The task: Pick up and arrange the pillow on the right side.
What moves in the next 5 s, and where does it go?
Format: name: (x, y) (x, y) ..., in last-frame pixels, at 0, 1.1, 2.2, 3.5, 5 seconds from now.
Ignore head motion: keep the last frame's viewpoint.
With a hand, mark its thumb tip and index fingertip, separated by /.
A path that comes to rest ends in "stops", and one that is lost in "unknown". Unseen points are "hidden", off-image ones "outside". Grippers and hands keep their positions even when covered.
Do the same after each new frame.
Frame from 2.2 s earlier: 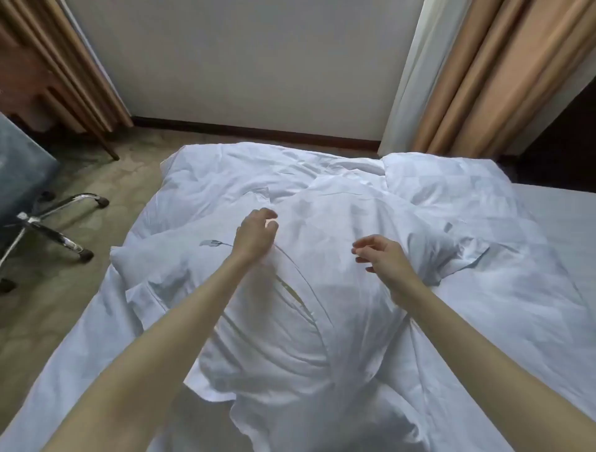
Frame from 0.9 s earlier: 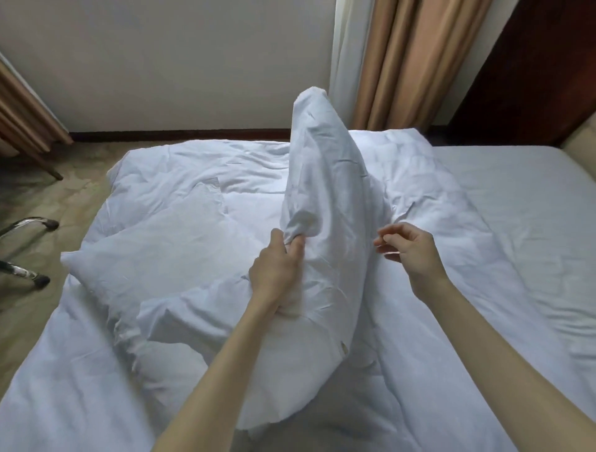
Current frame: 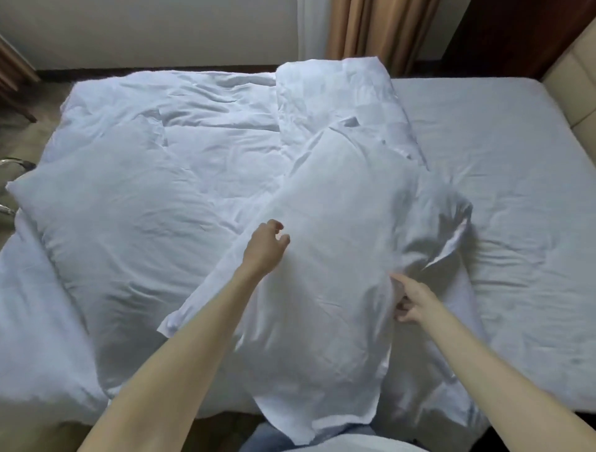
white pillow with flanged edge: (331, 280) (320, 269) (533, 408) (559, 260) (574, 198)
left hand: (286, 235)/(281, 227) (279, 223)/(263, 233) (450, 335)/(429, 324) (505, 182)/(495, 185) (591, 182)/(565, 163)
right hand: (383, 276)/(389, 281) (361, 257)/(372, 261) outside outside outside

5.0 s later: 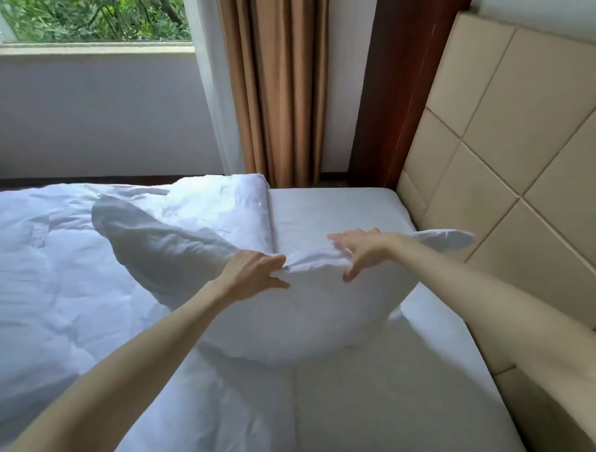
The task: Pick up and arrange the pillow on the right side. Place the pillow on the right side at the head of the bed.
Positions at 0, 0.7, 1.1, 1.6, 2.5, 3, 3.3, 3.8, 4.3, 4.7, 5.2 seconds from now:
white pillow with flanged edge: (293, 298) (267, 319) (283, 267) (291, 280) (301, 251) (385, 174) (429, 159) (428, 206) (429, 213) (416, 179) (413, 209)
left hand: (289, 284)/(269, 269) (234, 313)/(217, 286) (245, 208)/(214, 207) (264, 234)/(238, 231) (250, 186)/(247, 175) (300, 144)/(306, 140) (332, 133)/(339, 133) (353, 169)/(360, 167) (347, 175)/(355, 174) (354, 176)/(361, 175) (354, 180)/(362, 180)
right hand: (343, 279)/(328, 234) (292, 304)/(302, 281) (299, 205)/(337, 196) (323, 252)/(331, 235) (313, 219)/(316, 217) (376, 128)/(381, 128) (416, 94)/(425, 98) (431, 172)/(453, 167) (445, 186)/(465, 187) (435, 125)/(435, 133) (444, 191)/(443, 185)

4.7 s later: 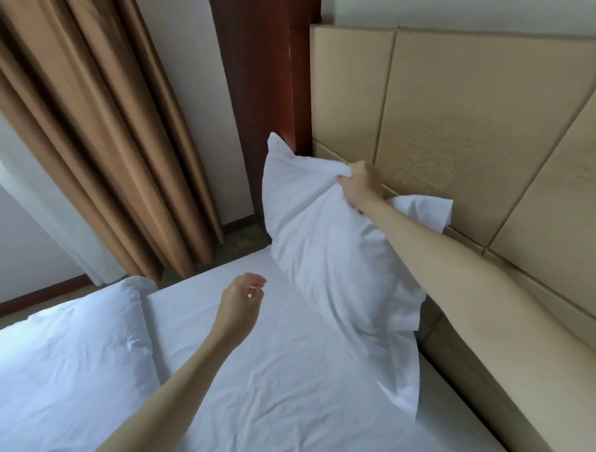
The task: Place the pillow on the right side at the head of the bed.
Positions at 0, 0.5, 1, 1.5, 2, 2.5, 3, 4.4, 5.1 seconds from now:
white pillow with flanged edge: (345, 256) (354, 291) (358, 296) (355, 268) (378, 248) (364, 271) (359, 278) (380, 301) (382, 287)
left hand: (253, 287)/(265, 281) (257, 291)/(269, 284) (254, 283)/(264, 280) (243, 293)/(260, 292) (275, 288)/(289, 289) (267, 306)/(282, 308) (283, 323)/(296, 324) (290, 314)/(301, 319) (245, 306)/(259, 310)
right hand: (341, 175)/(344, 186) (382, 255)/(379, 251) (349, 243)/(354, 243) (338, 169)/(341, 178) (370, 145)/(378, 158) (390, 198)/(393, 207) (405, 283)/(425, 268) (385, 257)/(402, 235) (373, 209)/(371, 205)

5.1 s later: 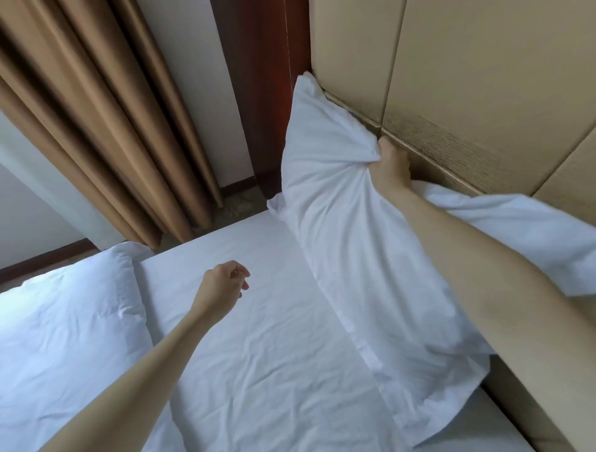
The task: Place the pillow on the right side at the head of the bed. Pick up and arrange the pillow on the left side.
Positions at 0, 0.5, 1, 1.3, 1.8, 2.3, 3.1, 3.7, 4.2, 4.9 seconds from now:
white pillow with flanged edge: (386, 252) (372, 221) (367, 226) (366, 241) (367, 227) (366, 207) stops
left hand: (233, 276)/(248, 280) (234, 285)/(249, 289) (255, 296)/(269, 300) (270, 305)/(285, 309) (260, 357)/(280, 368) outside unknown
right hand: (380, 165)/(378, 160) (359, 149)/(371, 137) (437, 166)/(434, 163) (465, 225)/(469, 221) (554, 236)/(549, 224) outside unknown

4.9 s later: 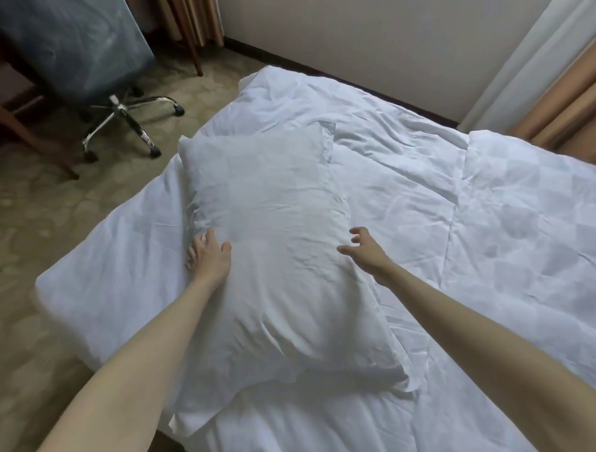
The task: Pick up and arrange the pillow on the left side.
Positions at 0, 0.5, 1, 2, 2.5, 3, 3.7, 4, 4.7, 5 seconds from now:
off-white checkered pillow: (275, 261) (279, 261) (285, 273) (477, 402) outside outside outside outside outside outside
left hand: (225, 243)/(210, 231) (220, 227)/(201, 249) (232, 244)/(228, 266) (384, 290)/(379, 297) outside outside outside outside outside outside
right hand: (338, 246)/(349, 230) (327, 228)/(350, 231) (337, 249)/(350, 257) outside outside outside outside outside outside outside

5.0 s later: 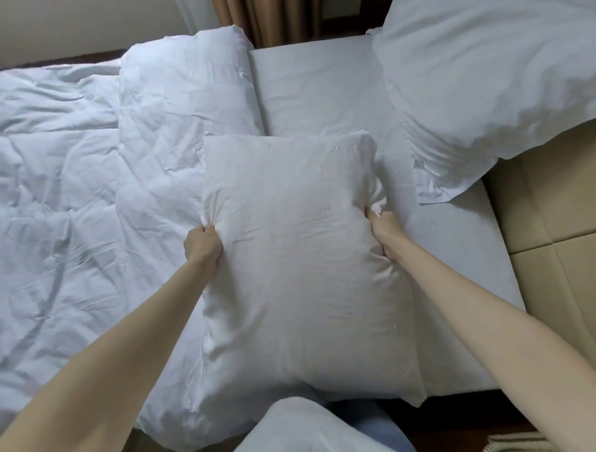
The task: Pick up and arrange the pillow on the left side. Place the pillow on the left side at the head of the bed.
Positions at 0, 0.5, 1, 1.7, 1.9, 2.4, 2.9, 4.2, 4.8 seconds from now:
off-white checkered pillow: (303, 266) (420, 235) (563, 284) (547, 269) (540, 267) (572, 282) outside outside outside
left hand: (206, 226)/(212, 232) (263, 208)/(280, 204) (293, 153)/(311, 146) (356, 190)/(376, 193) (358, 199)/(380, 203) (368, 204)/(387, 211) (391, 204)/(410, 214) (388, 229)/(406, 237) (422, 240)/(443, 249)
right hand: (364, 206)/(358, 220) (491, 76)/(483, 117) outside outside outside outside outside outside outside

